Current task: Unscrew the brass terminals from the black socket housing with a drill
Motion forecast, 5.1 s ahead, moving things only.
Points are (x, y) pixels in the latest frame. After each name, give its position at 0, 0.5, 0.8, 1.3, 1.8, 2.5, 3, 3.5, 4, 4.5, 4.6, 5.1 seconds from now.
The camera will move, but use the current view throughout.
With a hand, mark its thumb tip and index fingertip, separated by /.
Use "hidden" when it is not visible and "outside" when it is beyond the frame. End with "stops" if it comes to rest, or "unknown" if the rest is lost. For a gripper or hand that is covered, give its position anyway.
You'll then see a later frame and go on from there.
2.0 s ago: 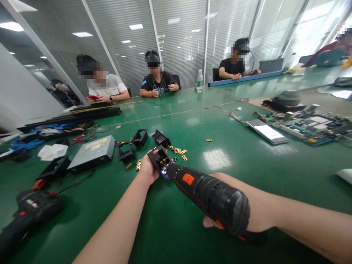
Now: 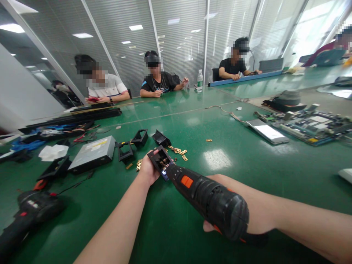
right hand: (216, 230)/(213, 214) (217, 230)/(209, 213) (214, 228)/(207, 211) (217, 232)/(208, 212) (216, 230)/(209, 213) (216, 230)/(207, 213) (214, 229)/(207, 215) (212, 229)/(201, 207) (215, 233)/(215, 216) (215, 235)/(218, 218) (216, 238)/(214, 218) (216, 243)/(217, 222)

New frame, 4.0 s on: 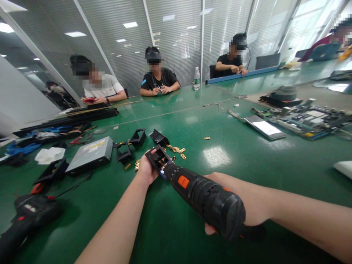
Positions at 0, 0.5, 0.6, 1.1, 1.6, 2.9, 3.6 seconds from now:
right hand: (214, 230)/(213, 212) (214, 232)/(216, 215) (215, 234)/(212, 215) (214, 239)/(215, 218) (215, 242)/(216, 219) (217, 236)/(219, 217) (217, 238)/(217, 225)

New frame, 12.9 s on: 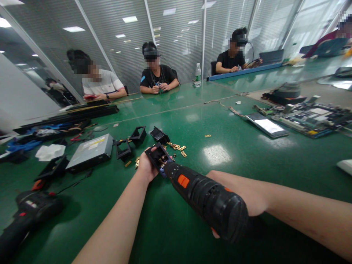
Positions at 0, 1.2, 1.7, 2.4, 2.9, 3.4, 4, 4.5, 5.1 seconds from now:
black and orange cordless drill: (206, 198) hidden (205, 200) (204, 202) (207, 193) (210, 185) (207, 193) (207, 194) (212, 189)

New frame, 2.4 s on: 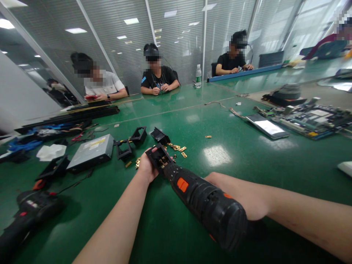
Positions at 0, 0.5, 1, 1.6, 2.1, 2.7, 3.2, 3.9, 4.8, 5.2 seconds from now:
black and orange cordless drill: (205, 203) (207, 194) (211, 186) (207, 194) (207, 195) (212, 190) (212, 187) (210, 187) (207, 191) (208, 191)
right hand: (217, 239)/(210, 215) (218, 237)/(205, 209) (204, 232)/(201, 217) outside/(209, 234) (207, 254)/(207, 231) (209, 248)/(202, 215) (209, 246)/(203, 212) (210, 246)/(210, 222) (209, 250)/(209, 238) (208, 251)/(203, 232)

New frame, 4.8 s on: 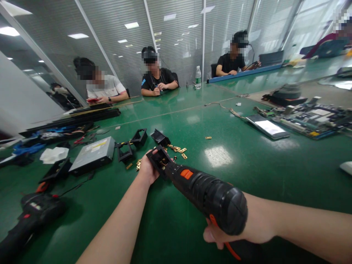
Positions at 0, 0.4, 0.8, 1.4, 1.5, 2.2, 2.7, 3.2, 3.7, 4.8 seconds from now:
black and orange cordless drill: (207, 192) (208, 193) (208, 191) (206, 197) stops
right hand: (209, 252)/(209, 240) (208, 253)/(203, 234) (210, 255)/(210, 229) (207, 248)/(210, 231) (207, 246)/(208, 230) outside/(192, 220) outside/(191, 233) outside/(195, 230) (208, 255)/(195, 230) outside/(202, 220)

